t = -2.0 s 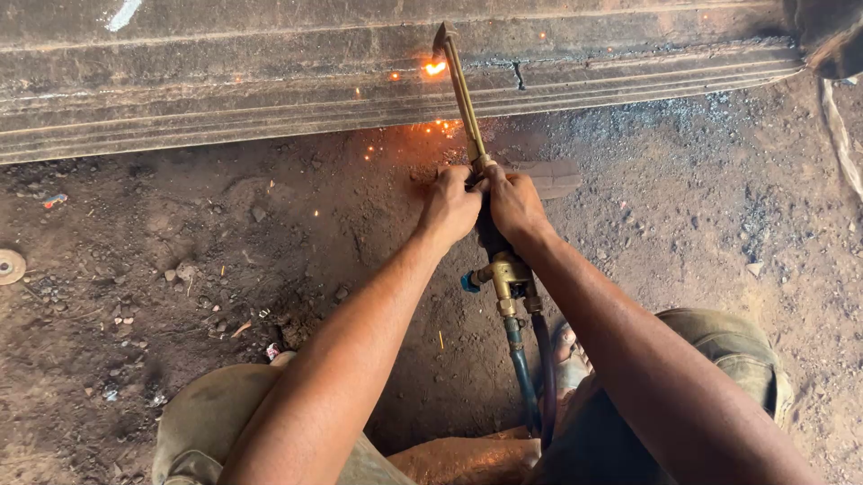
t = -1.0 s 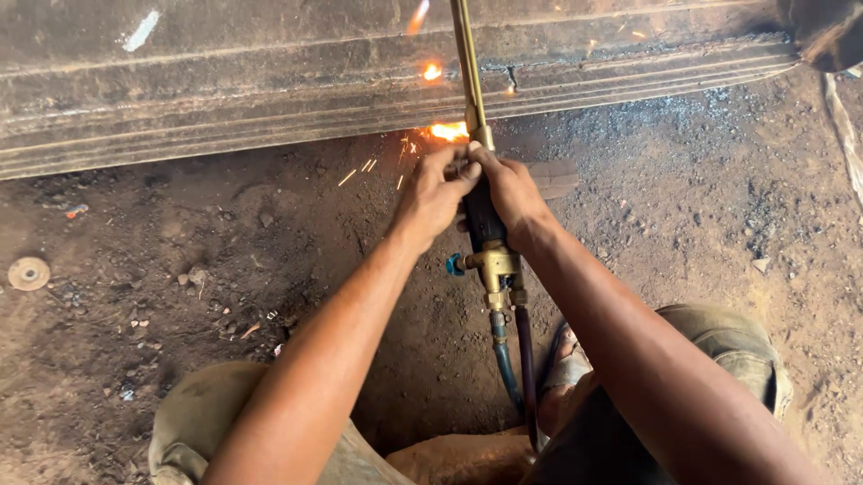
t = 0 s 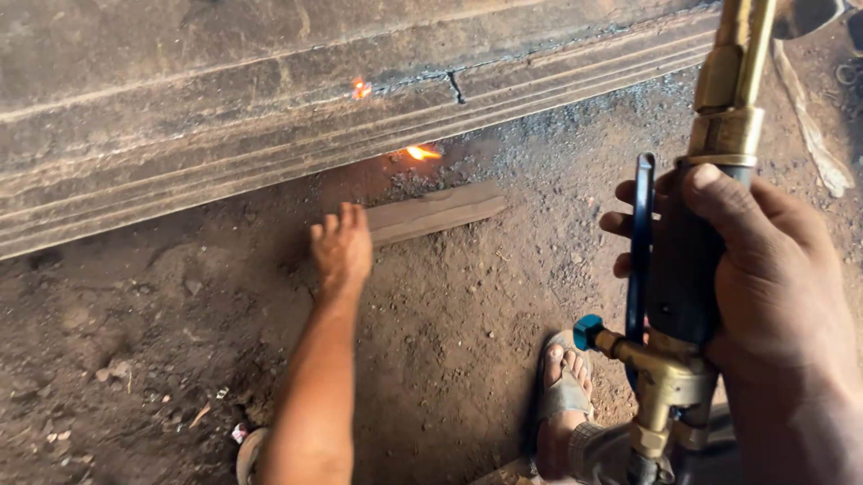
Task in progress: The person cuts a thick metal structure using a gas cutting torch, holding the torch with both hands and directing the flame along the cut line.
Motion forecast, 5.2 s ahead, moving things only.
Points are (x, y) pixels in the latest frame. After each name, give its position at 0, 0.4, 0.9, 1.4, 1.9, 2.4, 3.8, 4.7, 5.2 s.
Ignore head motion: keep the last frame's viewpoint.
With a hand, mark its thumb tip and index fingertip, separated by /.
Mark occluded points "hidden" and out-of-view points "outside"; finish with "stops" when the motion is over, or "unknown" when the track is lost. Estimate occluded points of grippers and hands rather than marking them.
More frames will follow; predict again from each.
brass gas cutting torch: (697, 222) (610, 228) (325, 169) (440, 211) (431, 226) (423, 230) (417, 227) (399, 231) (410, 222)
wooden block: (422, 216) (357, 241) (267, 319) stops
left hand: (356, 229)/(355, 206) (290, 265)/(282, 236) (164, 219)/(143, 198) (426, 215)/(416, 208) (427, 231)/(423, 231) (414, 226)/(418, 225) (407, 210)/(414, 219) (288, 153)/(274, 166) (289, 154)/(282, 168)
right hand: (704, 174)/(669, 186) (599, 192)/(582, 188) (305, 121)/(304, 135) (431, 176)/(419, 188) (415, 201)/(414, 217) (411, 195)/(413, 224) (421, 196)/(407, 228) (382, 228)/(383, 219) (395, 219)/(394, 206)

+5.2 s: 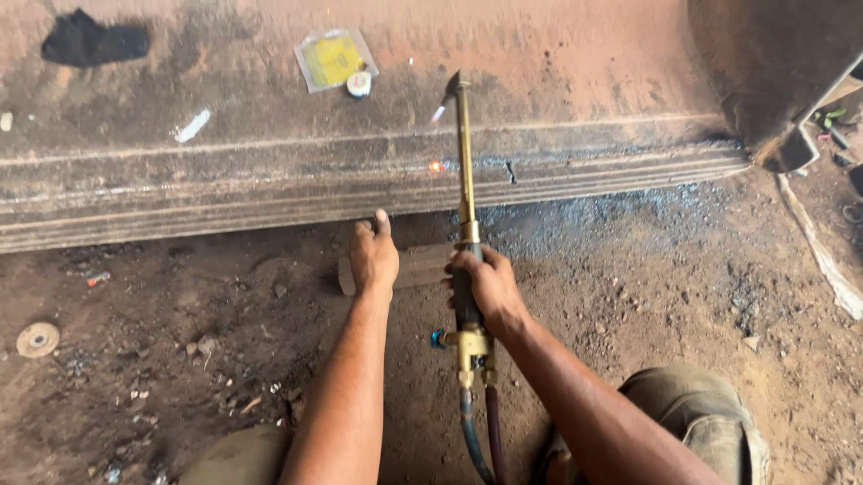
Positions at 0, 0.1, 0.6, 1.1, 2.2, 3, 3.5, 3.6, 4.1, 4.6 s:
brass gas cutting torch: (468, 267) (464, 266) (479, 266) (457, 269) (461, 277) (466, 274) (466, 276) (466, 276) (464, 276) (451, 280)
left hand: (381, 212)/(370, 225) (382, 211)/(370, 224) (380, 213)/(371, 226) (376, 211)/(387, 240) (456, 245)/(452, 266) (458, 245)/(464, 261) (460, 244)/(463, 269) (461, 244)/(456, 265) (466, 248)/(455, 260) (455, 239)/(442, 271)
right hand: (458, 260)/(456, 255) (455, 261)/(451, 250) (472, 260)/(466, 253) (452, 265)/(442, 262) (452, 268)/(447, 276) (457, 262)/(456, 275) (463, 263)/(460, 278) (462, 262)/(460, 280) (464, 261)/(461, 283) (449, 269)/(436, 286)

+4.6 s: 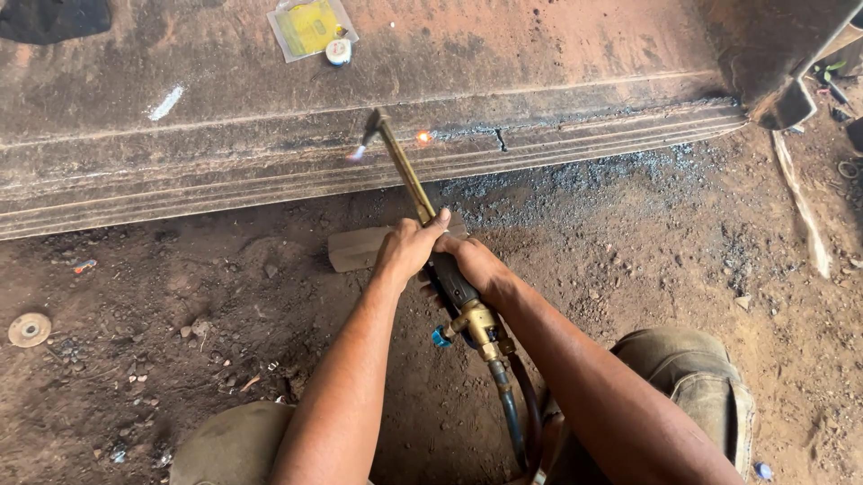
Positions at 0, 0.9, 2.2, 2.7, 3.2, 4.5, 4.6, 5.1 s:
left hand: (445, 214)/(433, 247) (452, 214)/(451, 242) (458, 216)/(455, 246) (457, 217)/(452, 253) (457, 217)/(453, 247) stops
right hand: (440, 245)/(427, 262) (451, 235)/(443, 257) (456, 230)/(450, 257) stops

